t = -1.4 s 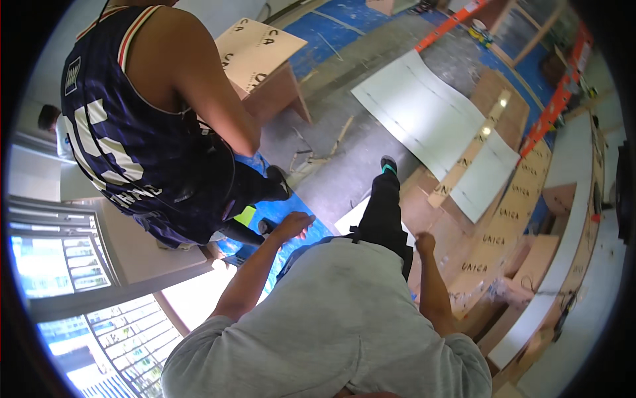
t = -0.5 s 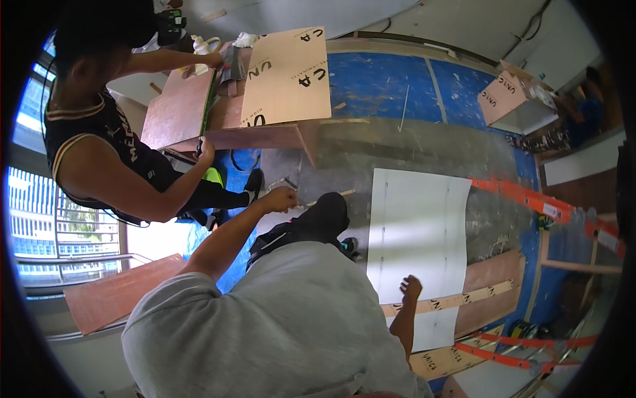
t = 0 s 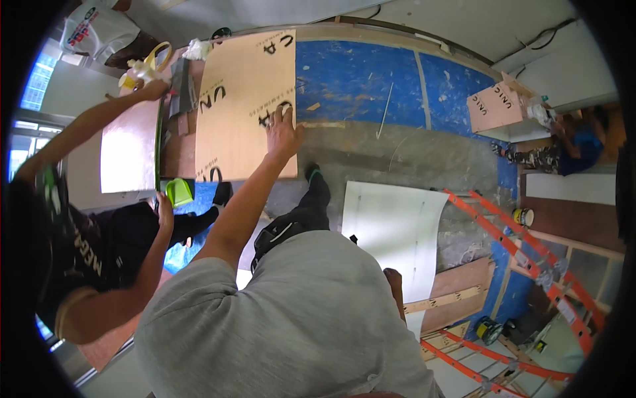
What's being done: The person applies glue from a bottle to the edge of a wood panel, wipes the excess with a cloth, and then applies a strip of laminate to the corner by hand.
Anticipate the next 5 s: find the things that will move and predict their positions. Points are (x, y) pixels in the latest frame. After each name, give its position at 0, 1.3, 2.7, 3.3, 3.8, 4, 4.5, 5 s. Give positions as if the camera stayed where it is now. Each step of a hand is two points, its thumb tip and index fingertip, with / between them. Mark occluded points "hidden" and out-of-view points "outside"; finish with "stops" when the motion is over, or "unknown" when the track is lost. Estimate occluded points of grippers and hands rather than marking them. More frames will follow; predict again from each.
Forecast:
left hand: (301, 129)/(289, 112) (295, 100)/(290, 82) (290, 75)/(281, 78) (297, 115)/(285, 109) (273, 224)/(275, 221) (272, 218)/(273, 213) (360, 205)/(364, 206) (325, 75)/(312, 83)
right hand: (382, 270)/(382, 267) (419, 94)/(416, 94) (419, 98)/(416, 99) (380, 83)/(379, 83) (291, 37)/(290, 35) (293, 48)/(282, 43) (316, 66)/(298, 70) (298, 46)/(287, 65)

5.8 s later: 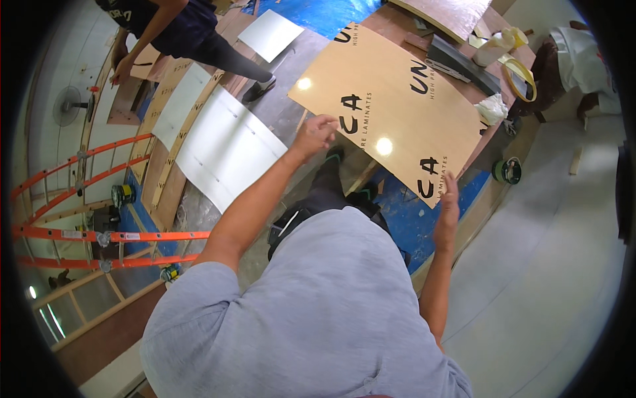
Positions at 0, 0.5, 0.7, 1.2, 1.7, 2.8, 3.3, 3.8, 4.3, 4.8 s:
tan laminated wood panel with UNICA lettering: (393, 107) (393, 104) (397, 107) (420, 96) (436, 58) (421, 80) (390, 106) stops
left hand: (336, 124)/(338, 123) (277, 83)/(292, 85) (275, 81)/(293, 87) (271, 13)/(285, 27) outside (264, 1)/(290, 15) (271, 60)/(287, 76) (277, 59)/(291, 71) (257, 148)/(255, 155) (262, 214)/(260, 221)
right hand: (454, 195)/(447, 174) (444, 196)/(438, 191) (447, 197)/(438, 195) (510, 192)/(493, 188) (539, 139)/(528, 143) (523, 203)/(506, 179) (436, 199)/(424, 207) (435, 203)/(432, 206) (518, 124)/(514, 123) (516, 98)/(515, 100)

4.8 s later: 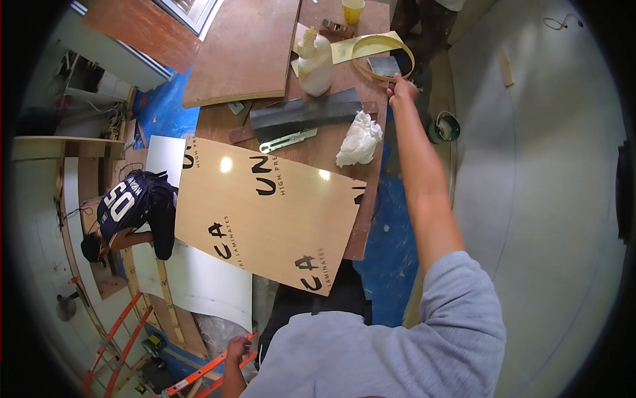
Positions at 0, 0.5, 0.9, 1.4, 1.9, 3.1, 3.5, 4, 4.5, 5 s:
tan laminated wood panel with UNICA lettering: (266, 211) (266, 211) (266, 211) (266, 211) (266, 211) (266, 211) (267, 205) (257, 217) (255, 172) (279, 156)
curled tan laminate edging strip: (384, 58) (383, 46) (369, 40) (359, 223) (223, 255) (216, 310) (245, 322) (242, 320) (213, 333) (207, 271)
left hand: (245, 336)/(249, 340) (255, 308)/(258, 312) (268, 287)/(267, 284) (285, 259)/(293, 220) (228, 283)/(232, 276) (209, 309)/(209, 305) (226, 314)/(223, 310) (231, 316)/(226, 311) (207, 334)/(205, 318) (206, 273)/(222, 214)
right hand: (394, 72)/(394, 74) (390, 62)/(401, 62) (392, 59)/(403, 57) (411, 233)/(419, 214) (329, 271)/(329, 259) (332, 279)/(328, 260) (338, 267)/(322, 260) (332, 285)/(319, 279) (354, 250)/(361, 229) (376, 218)/(411, 173)

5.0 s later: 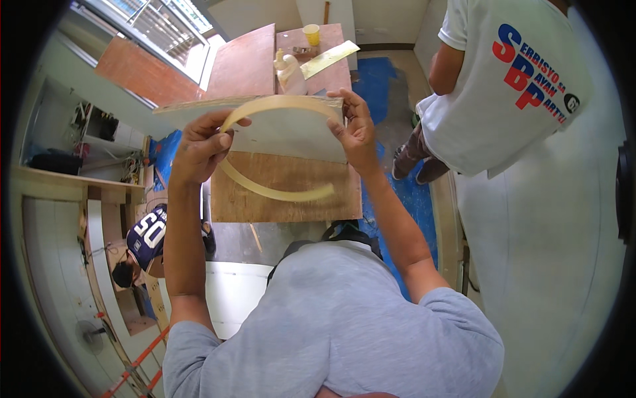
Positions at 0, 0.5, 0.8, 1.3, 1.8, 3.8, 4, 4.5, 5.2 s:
curled tan laminate edging strip: (227, 139) (230, 117) (222, 109) (259, 109) (265, 108) (216, 104) (220, 104) (223, 104) (228, 104)
left hand: (226, 139)/(237, 114) (245, 109)/(256, 89) (239, 116)/(249, 93) (235, 117)/(240, 99) (244, 113)/(251, 98) (289, 115)/(290, 104) (286, 113)/(290, 102) (289, 113)/(293, 100) (308, 115)/(313, 103)
right hand: (326, 121)/(338, 92) (341, 116)/(346, 99) (343, 110)/(348, 99) (333, 116)/(358, 94) (333, 119)/(354, 97) (329, 113)/(338, 104) (323, 117)/(336, 100) (326, 110)/(336, 103) (334, 110)/(347, 101)

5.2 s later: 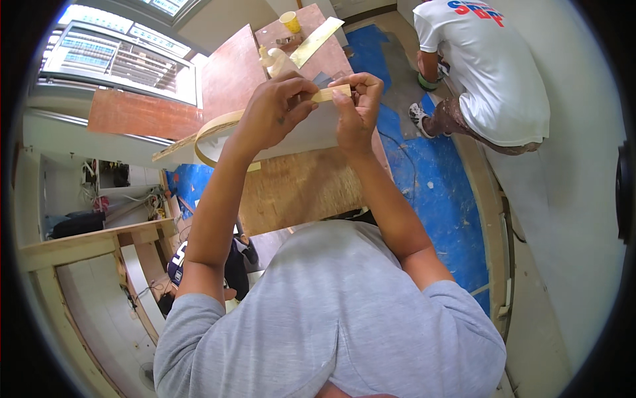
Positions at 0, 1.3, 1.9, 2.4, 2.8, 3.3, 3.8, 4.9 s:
tan laminated wood panel with UNICA lettering: (288, 134) (263, 143) (253, 141) (255, 149) (242, 145) (234, 150) stops
curled tan laminate edging strip: (221, 120) (214, 122) (202, 128) (206, 129) (233, 113) (225, 121) (231, 122) (221, 122)
left hand: (310, 106)/(311, 92) (299, 103)/(305, 95) (257, 111)/(257, 109) (266, 114)/(266, 113) (223, 129)/(223, 104) (206, 126)/(204, 123) (217, 129)/(213, 129) (207, 126)/(206, 127)
right hand: (336, 93)/(348, 79) (331, 96)/(332, 91) (287, 102)/(291, 97) (275, 114)/(278, 106) (269, 112)/(268, 105) (262, 118)/(261, 111) (263, 117)/(262, 112) (240, 121)/(238, 115)

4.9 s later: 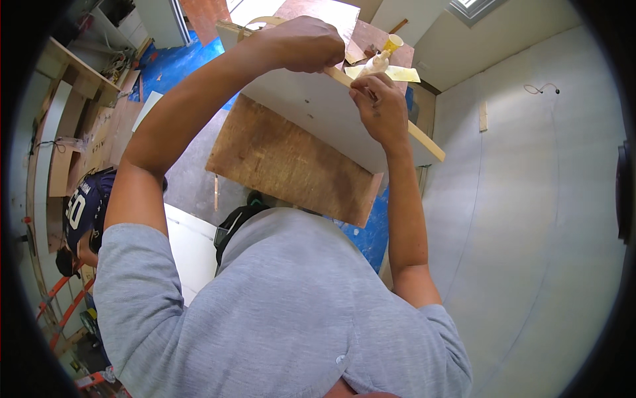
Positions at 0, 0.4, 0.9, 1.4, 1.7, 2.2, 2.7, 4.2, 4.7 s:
tan laminated wood panel with UNICA lettering: (318, 104) (315, 106) (313, 104) (311, 100) (302, 96) (296, 100) (294, 94) (272, 89) (263, 85)
curled tan laminate edging strip: (336, 74) (337, 76) (335, 72) (327, 67) (312, 61) (304, 60) (302, 60) (266, 44) (252, 41)
left hand: (320, 61)/(316, 59) (318, 68)/(317, 68) (321, 68)/(317, 68) (298, 56)/(303, 56) (277, 34)/(285, 29) (268, 51)/(276, 46) (272, 55)/(275, 47) (235, 40)/(243, 34) (238, 42)/(245, 37)
right hand: (354, 92)/(356, 86) (351, 90)/(357, 88) (340, 88)/(341, 80) (339, 84)/(342, 79) (328, 72)/(334, 69) (312, 74)/(319, 70) (312, 74)/(315, 68) (272, 54)/(272, 47) (244, 41)/(250, 36)

